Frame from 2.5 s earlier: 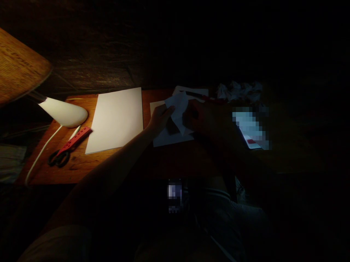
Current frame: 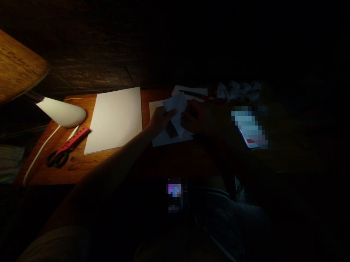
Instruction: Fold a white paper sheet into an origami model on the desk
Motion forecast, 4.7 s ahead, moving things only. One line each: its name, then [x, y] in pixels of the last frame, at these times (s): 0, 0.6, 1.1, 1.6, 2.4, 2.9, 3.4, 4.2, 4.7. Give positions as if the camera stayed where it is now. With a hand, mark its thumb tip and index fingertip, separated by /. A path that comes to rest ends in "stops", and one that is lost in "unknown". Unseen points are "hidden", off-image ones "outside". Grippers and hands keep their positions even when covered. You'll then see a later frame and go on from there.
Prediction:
folded white origami paper: [177, 110] [176, 110] [176, 111] [176, 110] [176, 110] [176, 115] [175, 118] stops
left hand: [179, 109]/[175, 114] [179, 109]/[174, 114] [179, 109]/[175, 114] [179, 109]/[175, 114] [180, 108]/[175, 114] [177, 107]/[170, 118] [175, 105]/[170, 115] [169, 103]/[168, 111] [170, 104]/[170, 109]
right hand: [183, 114]/[183, 112] [183, 114]/[184, 112] [183, 114]/[185, 113] [183, 114]/[185, 112] [183, 114]/[183, 112] [183, 111]/[183, 110] [183, 111]/[178, 108] stops

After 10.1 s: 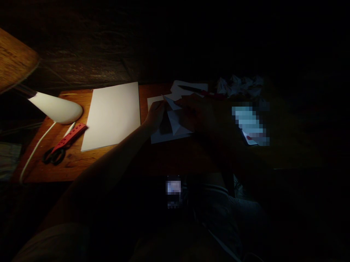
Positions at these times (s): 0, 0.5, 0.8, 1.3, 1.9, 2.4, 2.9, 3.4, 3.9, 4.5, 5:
left hand: [168, 101]/[170, 105] [169, 100]/[169, 106] [168, 101]/[169, 106] [168, 102]/[170, 106] [167, 101]/[169, 106] [168, 101]/[171, 106] [168, 101]/[169, 106] [168, 102]/[169, 107] [168, 101]/[170, 106] [174, 102]/[169, 114] [177, 105]/[170, 116]
right hand: [182, 110]/[175, 103] [183, 109]/[174, 104] [182, 110]/[175, 104] [183, 109]/[175, 103] [183, 109]/[174, 103] [182, 111]/[174, 104] [181, 110]/[174, 104] [183, 109]/[175, 103] [182, 109]/[175, 103] [184, 103]/[184, 102] [185, 104]/[189, 103]

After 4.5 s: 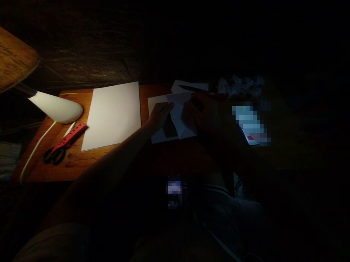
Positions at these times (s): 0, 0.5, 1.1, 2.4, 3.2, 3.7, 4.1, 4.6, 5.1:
folded white origami paper: [178, 111] [180, 113] [178, 116] [178, 115] [179, 114] [177, 110] [176, 113] [180, 119] [181, 119]
left hand: [175, 102]/[170, 114] [177, 105]/[170, 116] [173, 103]/[172, 111] [180, 109]/[175, 114] [180, 108]/[175, 113] [178, 105]/[175, 108] [175, 100]/[172, 102] [179, 109]/[175, 108] [179, 109]/[174, 108]
right hand: [185, 103]/[185, 102] [186, 104]/[189, 103] [177, 115]/[179, 110] [178, 109]/[179, 102] [178, 102]/[187, 113] [180, 109]/[181, 109] [181, 103]/[183, 111] [176, 110]/[186, 117] [182, 109]/[183, 111]

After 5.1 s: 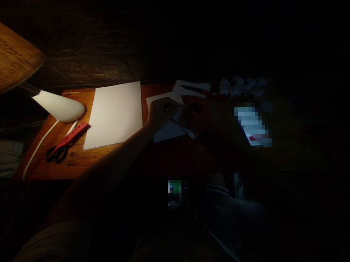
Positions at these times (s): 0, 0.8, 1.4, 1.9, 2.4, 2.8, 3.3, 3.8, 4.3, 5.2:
folded white origami paper: [182, 119] [182, 118] [180, 119] [178, 112] [178, 111] [180, 112] [179, 112] [178, 110] [182, 107] [184, 117]
left hand: [181, 108]/[176, 108] [175, 106]/[177, 104] [169, 105]/[172, 107] [170, 96]/[168, 95] [177, 105]/[171, 95] [179, 107]/[171, 105] [173, 99]/[171, 106] [172, 101]/[170, 105] [182, 110]/[178, 106] unknown
right hand: [184, 109]/[184, 111] [186, 108]/[181, 105] [182, 114]/[175, 110] [184, 107]/[178, 103] [183, 109]/[180, 96] [184, 108]/[184, 102] [187, 105]/[186, 105] [185, 109]/[185, 108] [187, 107]/[187, 105] [182, 106]/[185, 106]

